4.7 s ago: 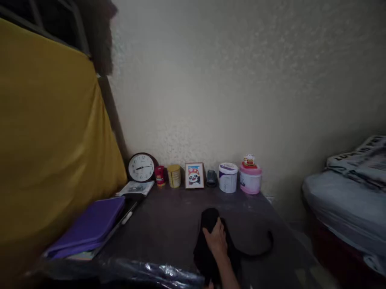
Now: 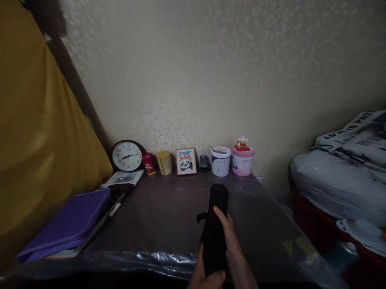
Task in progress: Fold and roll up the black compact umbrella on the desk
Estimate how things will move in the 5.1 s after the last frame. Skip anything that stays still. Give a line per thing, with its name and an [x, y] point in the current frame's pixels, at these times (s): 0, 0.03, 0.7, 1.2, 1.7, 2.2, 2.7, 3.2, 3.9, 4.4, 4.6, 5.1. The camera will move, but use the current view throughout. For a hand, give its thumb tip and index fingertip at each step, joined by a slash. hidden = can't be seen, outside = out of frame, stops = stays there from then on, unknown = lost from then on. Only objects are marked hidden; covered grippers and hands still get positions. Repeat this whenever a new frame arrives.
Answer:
black compact umbrella: [215, 230] [215, 230] [213, 229] [212, 228] [204, 230] [201, 227] [202, 228] [203, 229] [200, 227] [200, 228] [201, 227] [190, 224]
left hand: [223, 268]/[208, 241] [223, 268]/[205, 241] [219, 266]/[200, 235] [215, 263]/[201, 233] unknown
right hand: [215, 206]/[212, 207] [214, 206]/[213, 207] [212, 207]/[211, 209] [210, 208]/[212, 206] [204, 216]/[201, 216] [207, 217]/[208, 224] [203, 216]/[204, 223] [199, 218]/[200, 222] [216, 210]/[215, 216] [208, 215]/[203, 216] [215, 214]/[210, 216] [243, 210]/[239, 210]

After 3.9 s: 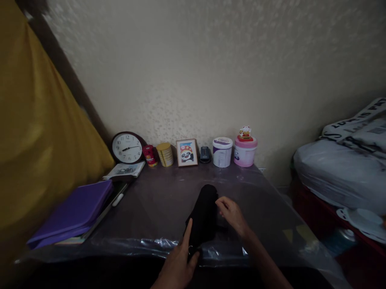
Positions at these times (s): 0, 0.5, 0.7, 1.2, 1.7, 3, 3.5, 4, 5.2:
black compact umbrella: [202, 217] [202, 217] [203, 217] [192, 213] [193, 212] [215, 190] [218, 195] [207, 198] [218, 217]
left hand: [195, 251]/[189, 219] [188, 255]/[196, 223] [189, 253]/[194, 223] [175, 233]/[168, 213] [168, 235]/[172, 209] [192, 223]/[185, 240] [197, 227]/[194, 242] [206, 229]/[201, 220] [206, 249]/[200, 217]
right hand: [218, 201]/[217, 206] [210, 205]/[205, 206] [217, 204]/[212, 206] [245, 201]/[241, 200] [249, 203]/[244, 204] unknown

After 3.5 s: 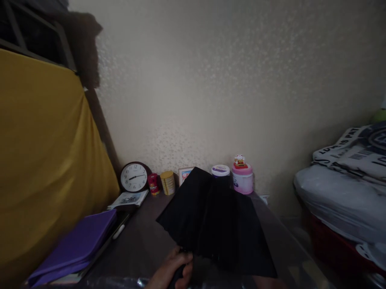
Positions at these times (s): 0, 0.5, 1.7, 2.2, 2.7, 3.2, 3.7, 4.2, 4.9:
black compact umbrella: [211, 221] [205, 227] [216, 248] [216, 248] [216, 248] [216, 247] [217, 247] [219, 251] [218, 251]
left hand: [192, 254]/[189, 271] [204, 263]/[200, 254] outside/[199, 250] [206, 288]/[197, 253] outside/[200, 263] outside/[201, 254] stops

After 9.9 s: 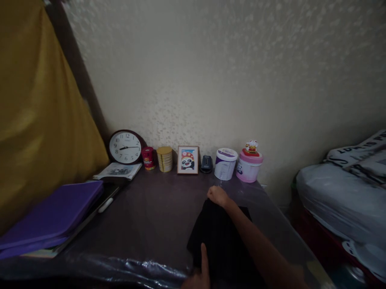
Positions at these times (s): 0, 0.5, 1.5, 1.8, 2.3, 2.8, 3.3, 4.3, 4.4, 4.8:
black compact umbrella: [218, 240] [220, 243] [222, 239] [221, 238] [223, 237] [226, 239] [229, 239] [226, 240] [225, 240] [230, 242]
left hand: [201, 283]/[203, 247] outside/[201, 247] [209, 285]/[199, 246] [211, 286]/[200, 245] outside/[210, 262] [202, 243]/[207, 248] [222, 226]/[228, 224] [211, 207]/[207, 204] [210, 207]/[207, 203] [213, 237]/[217, 227]
right hand: [207, 192]/[209, 194] [206, 218]/[201, 217] [245, 243]/[246, 234] [233, 246]/[235, 228] [205, 243]/[206, 224] [198, 259]/[192, 255] [200, 260]/[195, 266] [200, 262]/[196, 268] [200, 262]/[196, 268] [210, 263]/[203, 269]

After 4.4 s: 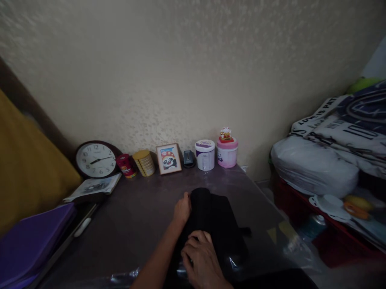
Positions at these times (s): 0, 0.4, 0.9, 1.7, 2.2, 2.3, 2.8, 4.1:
left hand: [194, 198]/[192, 196] [196, 226]/[200, 216] [203, 262]/[198, 231] [200, 271]/[195, 235] [199, 271]/[197, 241] [199, 271]/[196, 241] [196, 273]/[196, 235] [197, 269]/[190, 240]
right hand: [185, 252]/[182, 260] [193, 251]/[187, 258] [227, 222]/[223, 216] [214, 213]/[213, 203] [191, 217]/[192, 203] [190, 218]/[192, 204] [187, 222]/[188, 207] [206, 187]/[204, 184]

